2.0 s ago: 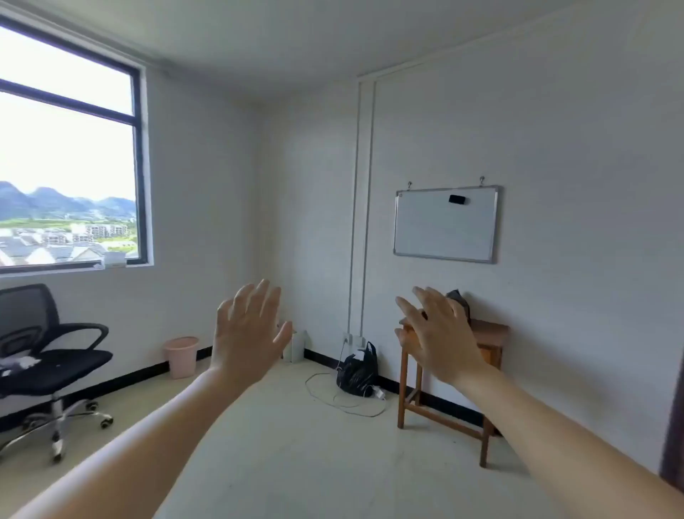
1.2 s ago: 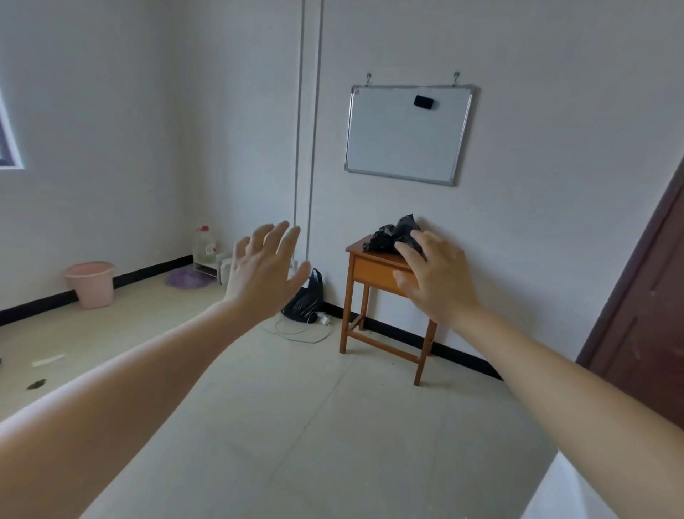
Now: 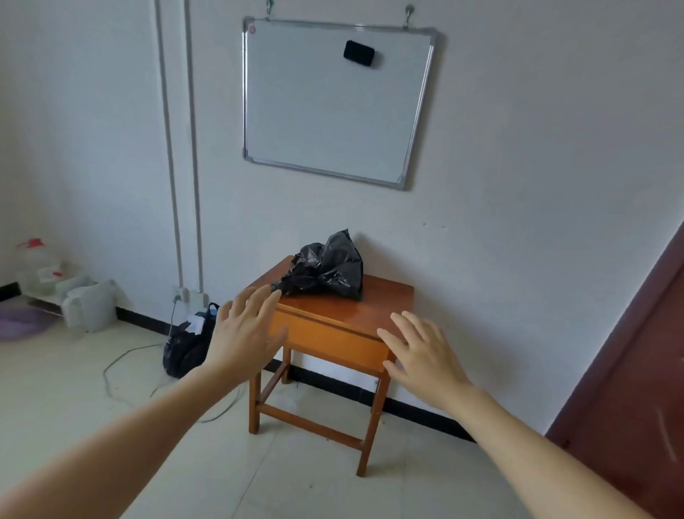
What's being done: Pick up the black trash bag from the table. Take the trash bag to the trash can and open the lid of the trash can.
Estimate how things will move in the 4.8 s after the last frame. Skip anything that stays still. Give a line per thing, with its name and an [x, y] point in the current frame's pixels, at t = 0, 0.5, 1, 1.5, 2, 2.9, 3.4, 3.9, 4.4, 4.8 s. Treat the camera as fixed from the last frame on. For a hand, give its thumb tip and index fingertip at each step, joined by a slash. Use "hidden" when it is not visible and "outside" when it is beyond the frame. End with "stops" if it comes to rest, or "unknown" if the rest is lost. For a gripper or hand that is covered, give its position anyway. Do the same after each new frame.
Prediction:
black plastic trash bag: [326, 269] [326, 269] [326, 269] [326, 269] [323, 272] [343, 278] [347, 280] [312, 279] [176, 347] [85, 351]
left hand: [287, 322]/[277, 292] [331, 266]/[320, 259] [331, 248]/[322, 238] [312, 248]/[303, 242] [306, 273]/[302, 293] [331, 263]/[321, 267] [314, 277]/[314, 274] [242, 293]/[245, 284] [75, 408]/[87, 393] outside
right hand: [391, 379]/[388, 342] [394, 305]/[393, 285] [381, 258]/[376, 242] [333, 247]/[331, 239] [334, 275]/[334, 267] [359, 284]/[354, 271] [353, 276]/[345, 268] [295, 267]/[290, 262] [154, 315]/[149, 317] [66, 317]/[65, 317]

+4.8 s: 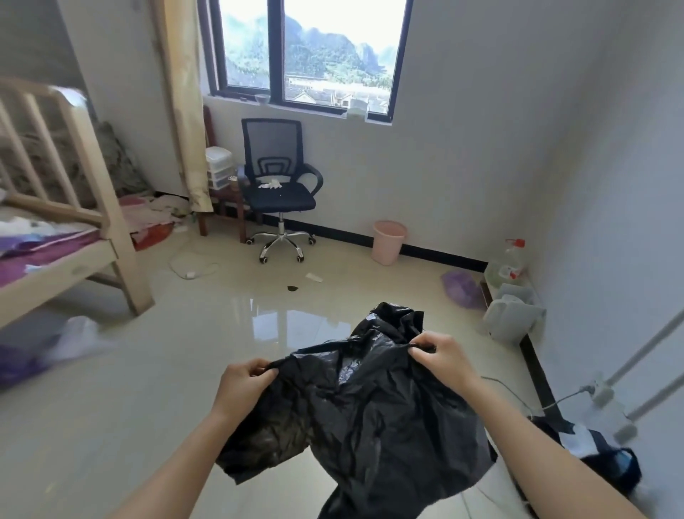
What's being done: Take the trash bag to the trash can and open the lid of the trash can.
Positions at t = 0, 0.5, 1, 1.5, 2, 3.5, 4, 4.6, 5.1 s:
black plastic trash bag: [369, 412] [337, 309] [330, 234] [370, 200] [352, 176] [380, 204] [381, 245] [380, 234] [380, 234]
left hand: [276, 371]/[282, 373] [268, 298]/[272, 296] [298, 230]/[300, 226] [337, 199]/[340, 196] [324, 179]/[327, 176] [370, 206]/[373, 206] [371, 245]/[372, 245] [382, 233]/[378, 230] [369, 231]/[370, 227]
right hand: [408, 352]/[406, 352] [361, 277]/[359, 277] [369, 234]/[367, 234] [392, 200]/[390, 200] [371, 181]/[369, 181] [392, 222]/[393, 222] [393, 257]/[395, 257] [393, 246]/[392, 239] [381, 232]/[379, 228]

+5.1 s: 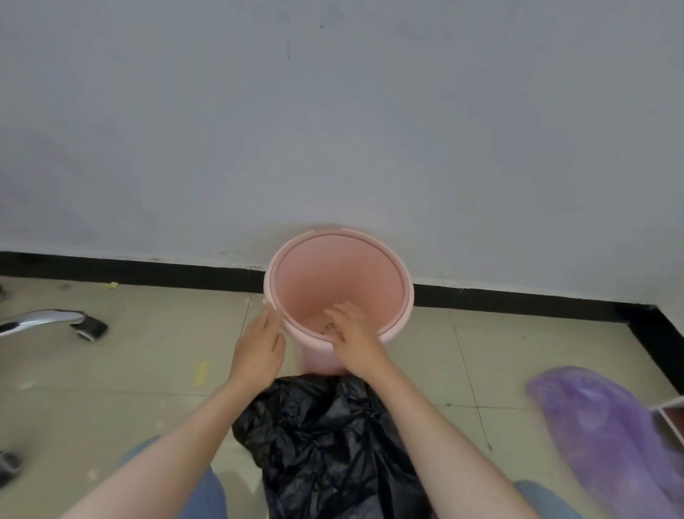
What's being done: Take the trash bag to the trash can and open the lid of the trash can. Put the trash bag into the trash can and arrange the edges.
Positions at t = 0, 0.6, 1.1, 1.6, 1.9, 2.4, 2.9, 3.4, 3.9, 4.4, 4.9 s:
black plastic trash bag: [331, 449] [331, 449] [331, 449] [331, 449] [331, 449] [331, 449] [360, 485] [371, 504] [401, 473] [589, 385] [468, 336]
pink ring lid of the trash can: [339, 285] [341, 288] [353, 204] [356, 177] [355, 168] [352, 176] stops
left hand: [279, 330]/[280, 299] [303, 367]/[286, 313] [292, 361]/[289, 308] [296, 366]/[291, 310] [295, 363]/[291, 308] [300, 375]/[276, 329] [353, 467]/[347, 428] [396, 452]/[374, 396] [429, 438]/[420, 410] [473, 330]/[448, 296] [368, 281]/[333, 260]
right hand: [338, 332]/[325, 304] [352, 348]/[345, 335] [373, 175]/[376, 170] [386, 114]/[397, 98] [388, 178]/[397, 148] [400, 305]/[398, 286] [388, 508]/[398, 488] [444, 510]/outside [445, 451]/[463, 437] [505, 323]/[518, 290] [378, 310]/[370, 284]

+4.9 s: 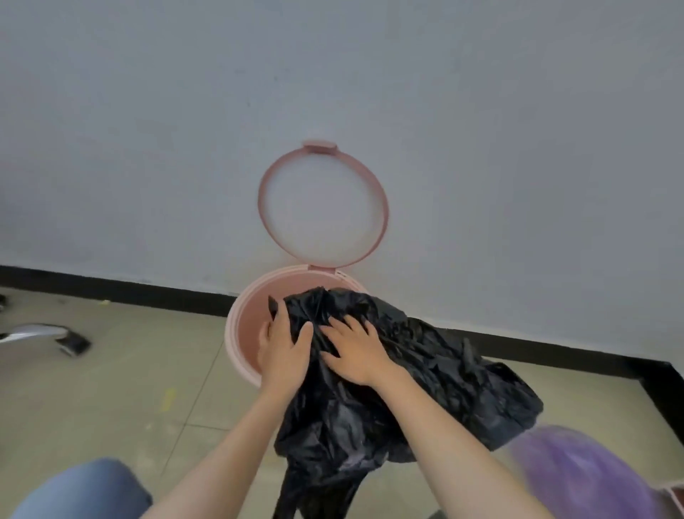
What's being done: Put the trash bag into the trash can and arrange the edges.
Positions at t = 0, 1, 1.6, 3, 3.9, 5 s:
black plastic trash bag: [374, 391] [303, 375] [283, 373] [282, 320] [273, 316] [271, 319]
left hand: [307, 320]/[278, 295] [292, 312]/[296, 318] [295, 353]/[304, 325] [282, 336]/[260, 302] [210, 350]/[218, 314] [199, 400]/[217, 362]
right hand: [322, 350]/[321, 322] [361, 344]/[358, 320] [339, 318]/[337, 315] [288, 361]/[281, 336] [352, 392]/[338, 373] [339, 374]/[352, 381]

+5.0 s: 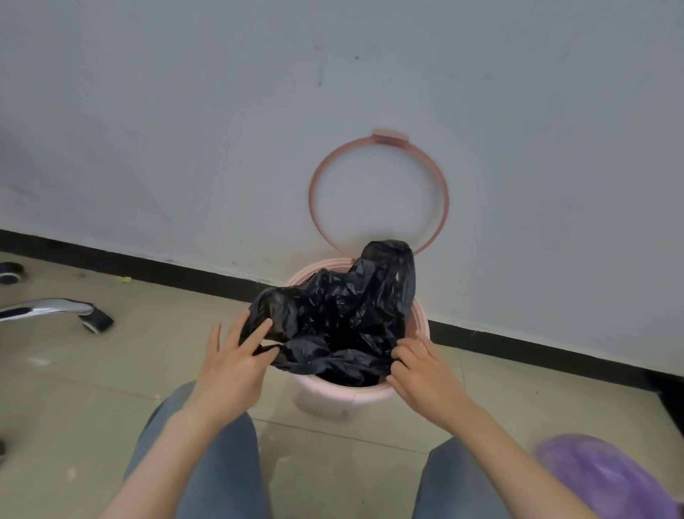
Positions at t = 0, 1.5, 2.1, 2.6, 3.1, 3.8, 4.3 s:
black plastic trash bag: [340, 321] [350, 331] [348, 340] [347, 342] [352, 374] [339, 379] [332, 363]
left hand: [251, 395]/[271, 358] [352, 406]/[342, 365] [350, 394]/[334, 387] [320, 323]/[298, 285] [299, 321]/[271, 300] [294, 306]/[282, 314] [308, 282]/[302, 286]
right hand: [395, 378]/[409, 386] [405, 431]/[396, 379] [416, 329]/[425, 320] [406, 339]/[410, 306] [411, 352]/[419, 338] [391, 335]/[402, 308] [378, 324]/[389, 329]

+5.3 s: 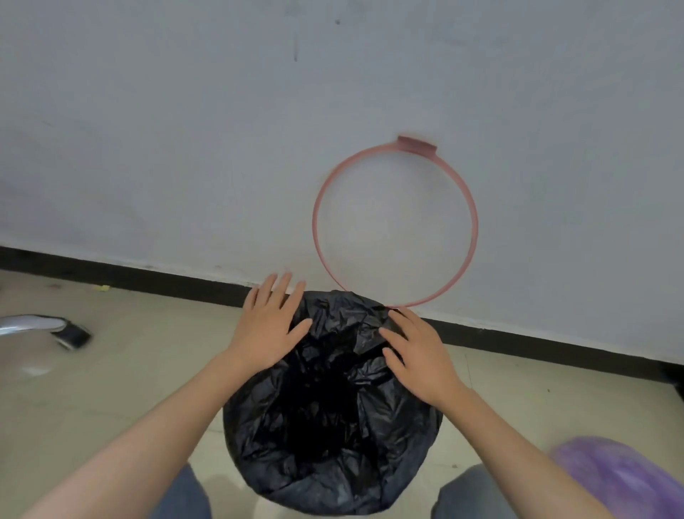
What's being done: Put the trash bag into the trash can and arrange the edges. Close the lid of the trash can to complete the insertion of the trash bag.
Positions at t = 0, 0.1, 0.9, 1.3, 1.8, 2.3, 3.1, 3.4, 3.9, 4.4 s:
pink ring lid of the trash can: [395, 225] [395, 225] [395, 225] [395, 225] [395, 225] [395, 225] [395, 225] [398, 224] [389, 229] [349, 297]
left hand: [317, 315]/[302, 280] [300, 354]/[283, 305] [262, 369]/[249, 316] [270, 347]/[251, 319] [267, 344]/[249, 320] [269, 344]/[254, 323] [269, 344]/[245, 314] [267, 345]/[261, 337] [241, 390]/[262, 392] [255, 341]/[267, 338]
right hand: [381, 348]/[377, 336] [361, 398]/[352, 376] [360, 359]/[343, 345] [267, 378]/[266, 376] [377, 444]/[370, 411] [365, 369]/[358, 351] [350, 315]/[344, 303] [461, 198]/[473, 170] [454, 188]/[444, 192] [386, 325]/[368, 330]

